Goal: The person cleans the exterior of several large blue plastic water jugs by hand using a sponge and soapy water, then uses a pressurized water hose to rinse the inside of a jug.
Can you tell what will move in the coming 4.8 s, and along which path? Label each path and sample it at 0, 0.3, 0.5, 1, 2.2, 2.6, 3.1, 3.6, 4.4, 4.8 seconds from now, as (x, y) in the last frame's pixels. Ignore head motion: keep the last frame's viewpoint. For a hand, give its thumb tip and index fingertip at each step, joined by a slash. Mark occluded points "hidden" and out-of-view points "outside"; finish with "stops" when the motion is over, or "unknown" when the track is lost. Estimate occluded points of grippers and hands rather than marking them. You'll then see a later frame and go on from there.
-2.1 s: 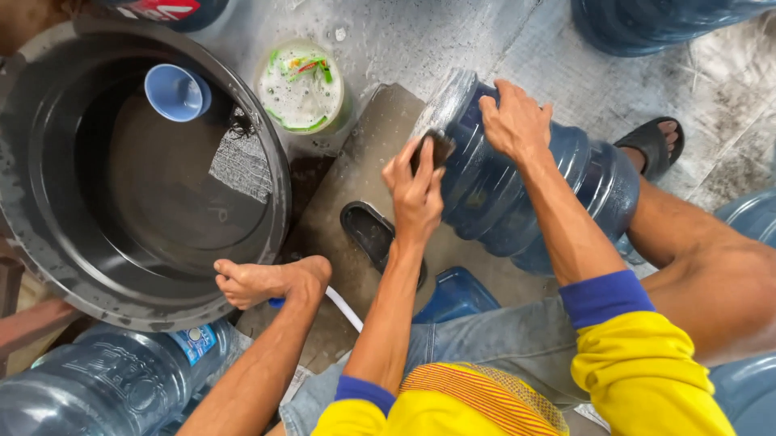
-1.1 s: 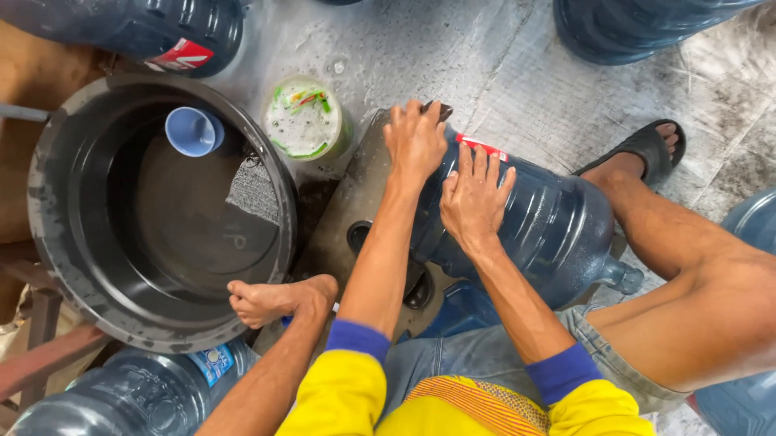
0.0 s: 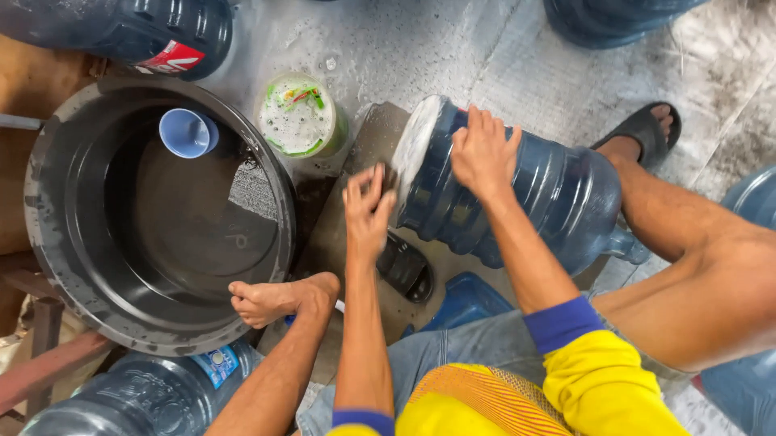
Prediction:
blue water jug with red Vit label: (509, 191) (512, 187) (515, 178) (510, 176) (503, 204) (509, 207) (514, 200) (515, 204) (511, 219) (499, 228)
small dark scrub brush: (380, 182) (392, 124) (379, 201) (380, 199) (457, 257) (388, 224) (408, 205) (401, 205) (408, 173) (385, 172)
left hand: (392, 196)/(380, 167) (411, 145)/(393, 106) (392, 211)/(372, 189) (395, 209)/(378, 193) (441, 242)/(451, 242) (400, 232)/(368, 203) (427, 214)/(411, 177) (416, 215)/(398, 178) (432, 194)/(399, 145) (414, 196)/(376, 146)
right hand: (462, 131)/(470, 110) (465, 120)/(475, 101) (477, 100)/(480, 88) (477, 96)/(479, 87) (437, 186)/(486, 141) (465, 168)/(491, 145) (475, 154)/(489, 135) (469, 171)/(485, 150) (554, 172)/(570, 150) (617, 251)/(593, 253)

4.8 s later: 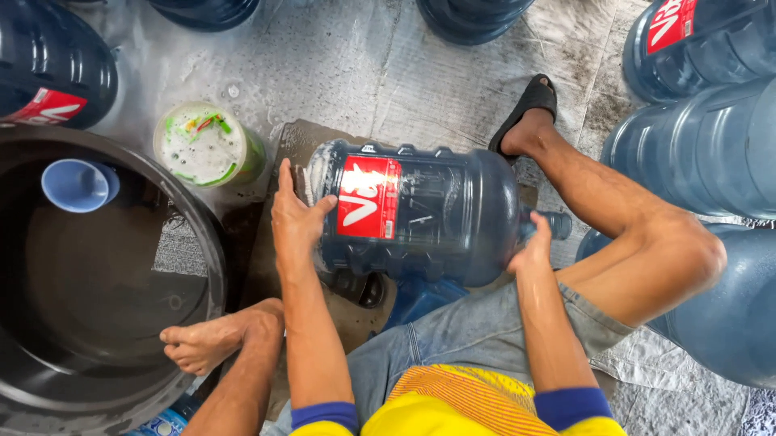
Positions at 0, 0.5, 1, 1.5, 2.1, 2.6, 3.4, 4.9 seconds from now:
blue water jug with red Vit label: (424, 214) (392, 196) (427, 161) (409, 157) (369, 116) (381, 136) (365, 120) (379, 111)
small dark scrub brush: (301, 184) (241, 212) (203, 149) (195, 152) (195, 152) (195, 152) (195, 152) hidden
small blue plastic cup: (79, 185) (79, 185) (79, 185) (86, 185) (132, 220) (218, 105) (120, 241) (311, 96)
left hand: (334, 201)/(285, 161) (275, 209)/(232, 188) (186, 141)/(161, 139) (88, 186)/(117, 204) (153, 235)/(154, 224) (244, 115)/(226, 105) (144, 245)/(97, 275) (306, 126)/(270, 84)
right hand: (530, 211)/(513, 220) (508, 154)/(499, 157) (574, 131)/(554, 125) (500, 117)/(504, 131) (288, 122)/(291, 85) (276, 150)/(270, 118) (274, 134)/(261, 126) (443, 31)/(443, 21)

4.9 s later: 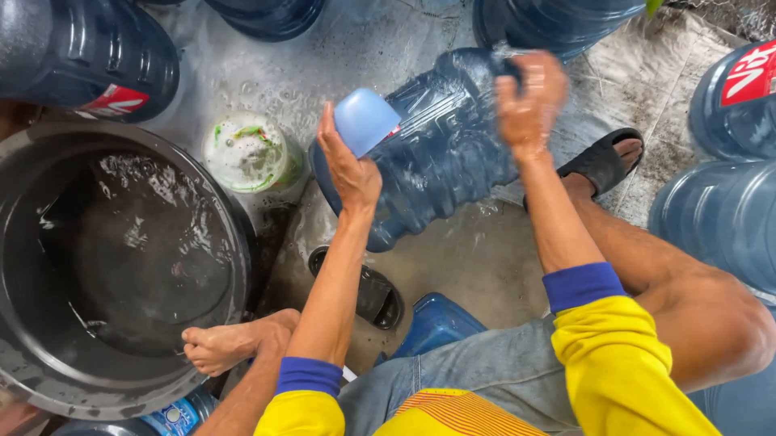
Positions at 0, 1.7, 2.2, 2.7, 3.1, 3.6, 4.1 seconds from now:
blue water jug with red Vit label: (430, 143) hidden hidden (475, 190) (381, 137) (394, 148) hidden
small blue plastic cup: (365, 121) (151, 254) stops
long white-handled brush with blue head: (348, 374) (348, 374) (304, 392) outside outside (127, 320) (155, 352)
left hand: (355, 148)/(328, 108) (82, 350)/(74, 339) (188, 341)/(191, 342) (212, 356)/(218, 344) outside (181, 251)/(178, 258) (219, 210)/(190, 200)

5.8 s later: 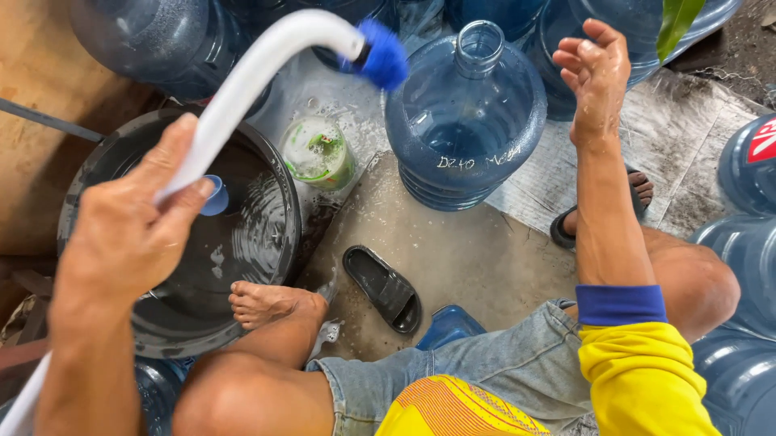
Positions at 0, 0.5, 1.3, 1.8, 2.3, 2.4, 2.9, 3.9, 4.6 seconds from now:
blue water jug with red Vit label: (461, 121) (461, 121) (459, 128) (459, 121) (423, 138) (430, 138) (435, 146) (447, 128) (447, 128)
long white-handled brush with blue head: (194, 157) (320, 66) (280, 165) (351, 272) (395, 293) (402, 290) (405, 292) (408, 277) (417, 285)
left hand: (204, 189)/(190, 121) (317, 94)/(344, 4) (276, 187)/(265, 127) (336, 281)/(352, 280) (396, 323)/(395, 342) (399, 323)/(399, 339) (410, 325)/(406, 339) (412, 320)/(406, 322) (420, 334)/(413, 334)

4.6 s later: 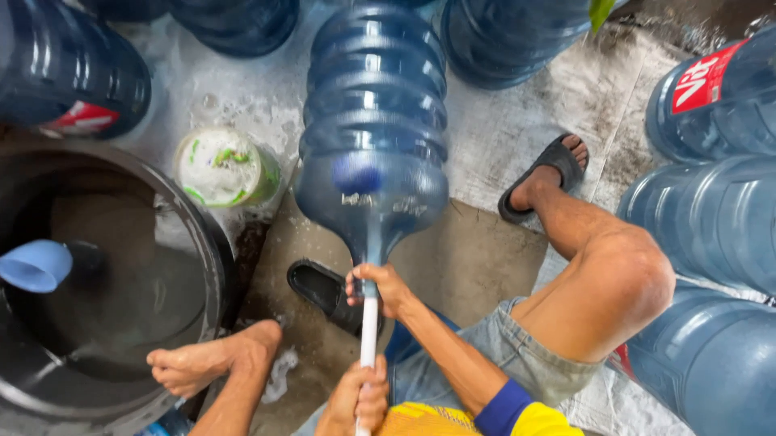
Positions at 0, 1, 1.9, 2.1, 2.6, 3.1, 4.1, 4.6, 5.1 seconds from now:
blue water jug with red Vit label: (373, 133) (368, 155) (358, 139) (362, 147) (369, 139) (376, 137) (376, 143) (378, 158) (377, 147)
long white-handled brush with blue head: (370, 317) (361, 330) (358, 308) (357, 315) (368, 308) (370, 308) (363, 310) (360, 322) (357, 314)
left hand: (382, 373)/(374, 375) (373, 374)/(371, 369) (367, 361)/(361, 363) (373, 357)/(366, 359) (380, 372)/(370, 370) (389, 373)/(377, 366) (370, 366)/(356, 361) (370, 346)/(366, 345) (368, 336)/(367, 338)
right hand: (355, 276)/(350, 283) (342, 295)/(339, 301) (344, 279)/(344, 283) (343, 275)/(343, 277) (349, 273)/(347, 270) (355, 269)/(350, 263) (348, 276)/(348, 277) (345, 293)/(346, 295) (344, 284)/(342, 286)

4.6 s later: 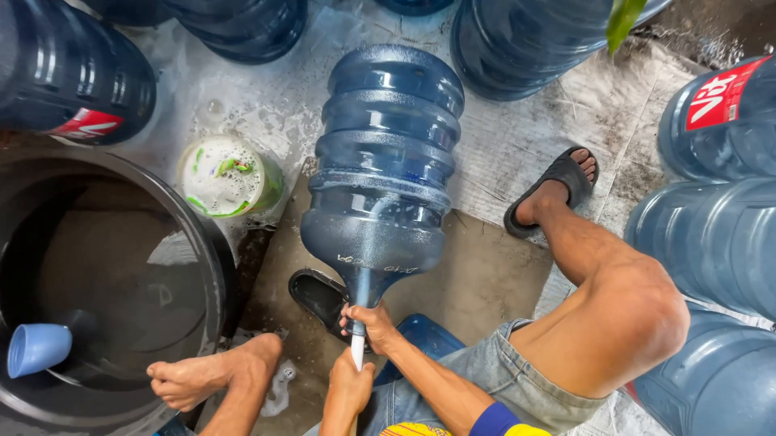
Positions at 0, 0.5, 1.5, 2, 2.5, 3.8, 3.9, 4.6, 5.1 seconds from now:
blue water jug with red Vit label: (382, 172) (382, 160) (386, 145) (400, 129) (401, 128) (389, 141) (380, 143) (392, 149) (397, 147)
long white-handled brush with blue head: (359, 339) (356, 332) (356, 323) (371, 319) (373, 321) (373, 321) (366, 320) (372, 327) (378, 328)
left hand: (369, 365)/(365, 362) (367, 354)/(366, 356) (365, 346)/(362, 362) (379, 390)/(367, 395) (388, 399)/(375, 388) (382, 387)/(370, 376) (383, 367)/(374, 364) (381, 364)/(379, 356) (386, 381)/(400, 360)
right hand: (345, 310)/(345, 312) (344, 301)/(342, 302) (346, 284)/(342, 286) (358, 265)/(352, 272) (362, 264)/(360, 270) (354, 281)/(352, 284) (353, 284)/(350, 286) (354, 288)/(353, 279) (364, 289)/(362, 279)

